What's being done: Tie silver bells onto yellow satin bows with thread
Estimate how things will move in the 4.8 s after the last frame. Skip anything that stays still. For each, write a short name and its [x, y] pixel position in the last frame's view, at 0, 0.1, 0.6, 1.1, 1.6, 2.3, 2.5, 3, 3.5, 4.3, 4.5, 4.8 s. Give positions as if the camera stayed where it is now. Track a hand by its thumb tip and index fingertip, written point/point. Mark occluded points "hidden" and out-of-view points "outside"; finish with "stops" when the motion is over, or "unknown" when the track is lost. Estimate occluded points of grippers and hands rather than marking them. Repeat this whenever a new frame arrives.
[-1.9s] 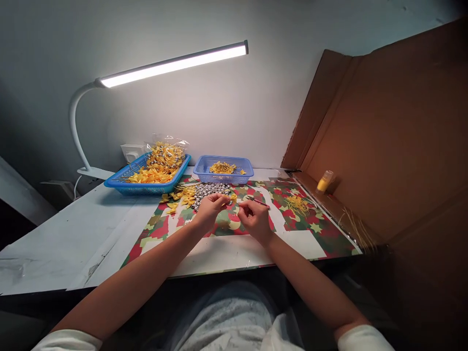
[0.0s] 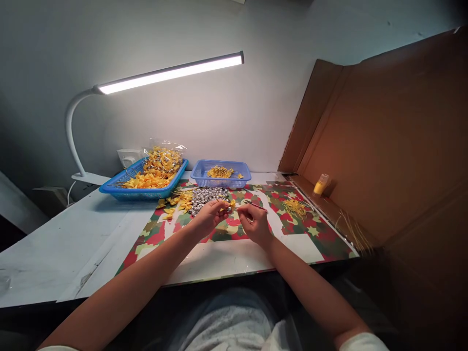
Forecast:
left hand: [229, 205]/[226, 205] [229, 205]/[227, 206] [233, 205]/[228, 207] [234, 208]/[232, 206] [235, 209]/[234, 207] [234, 208]/[234, 207] [233, 209]/[233, 210] stops
right hand: [241, 213]/[237, 216] [241, 214]/[237, 216] [248, 209]/[248, 217] [237, 208]/[253, 215] [238, 206]/[250, 212] [241, 209]/[253, 215] [240, 211]/[255, 216] [237, 211]/[252, 218] [239, 210]/[250, 217] [238, 208]/[252, 212] [240, 208]/[249, 212] [240, 210]/[247, 214]

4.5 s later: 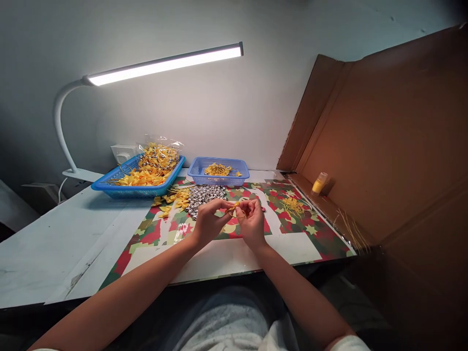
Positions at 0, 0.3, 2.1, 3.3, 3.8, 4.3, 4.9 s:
right hand: [237, 207]/[247, 210] [237, 209]/[244, 213] [237, 210]/[238, 216] [236, 209]/[236, 215] [236, 208]/[235, 214] [238, 210]/[236, 212] [234, 211]/[232, 209]

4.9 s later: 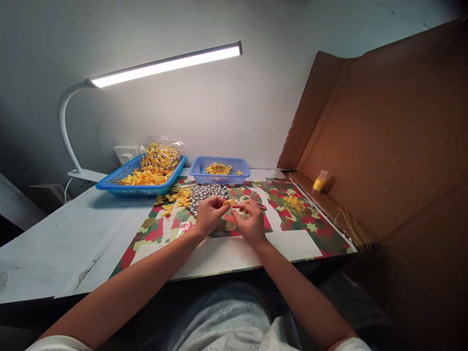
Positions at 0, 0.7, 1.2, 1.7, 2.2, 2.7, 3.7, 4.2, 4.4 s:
right hand: [235, 209]/[233, 207] [237, 204]/[234, 204] [237, 205]/[234, 207] [256, 200]/[250, 203] [340, 177]/[334, 183] [289, 186]/[282, 184] [238, 218]/[237, 222] stops

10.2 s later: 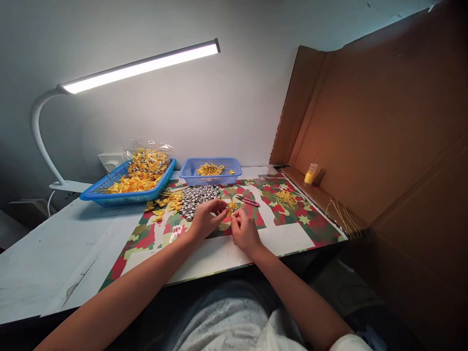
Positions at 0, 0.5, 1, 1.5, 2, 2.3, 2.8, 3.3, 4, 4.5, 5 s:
yellow satin bow with bell: [231, 208] [232, 207] [232, 208] [232, 208] [232, 207] [232, 207] [228, 209] [218, 207] [218, 212] [220, 218] [220, 218]
needle with thin thread: hidden hidden hidden hidden hidden hidden [233, 204] [221, 182] [259, 156] [236, 159] [217, 173]
left hand: [228, 210]/[227, 210] [229, 209]/[227, 212] [233, 211]/[229, 212] [233, 212]/[230, 211] [233, 209]/[231, 212] [232, 210]/[231, 213] [226, 211]/[226, 214] [220, 208]/[219, 210] [220, 212]/[220, 215] [216, 221]/[224, 206] [206, 181]/[209, 195]
right hand: [234, 217]/[233, 222] [234, 217]/[233, 222] [235, 215]/[234, 220] [236, 215]/[233, 217] [235, 213]/[231, 216] [234, 214]/[230, 219] [235, 205]/[231, 204] [227, 178]/[227, 180] [259, 139]/[264, 142] [239, 143]/[243, 146] [220, 166]/[223, 168]

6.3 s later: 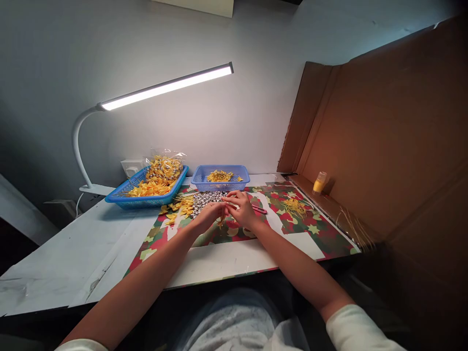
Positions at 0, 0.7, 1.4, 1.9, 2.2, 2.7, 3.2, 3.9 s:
needle with thin thread: [224, 200] [232, 199] [239, 194] [230, 198] [229, 199] [227, 199] [225, 204] [223, 208]
left hand: [228, 204]/[226, 214] [231, 215]/[234, 216] [227, 218]/[229, 220] [233, 205]/[233, 204] [233, 204]/[233, 207] [225, 193]/[226, 197] [227, 195]/[227, 197] [223, 191]/[223, 193]
right hand: [227, 204]/[220, 202] [235, 200]/[236, 201] [242, 193]/[242, 196] [232, 199]/[230, 200] [231, 199]/[224, 201] [230, 203]/[230, 203] [223, 208]/[226, 211] [226, 214]/[229, 218]

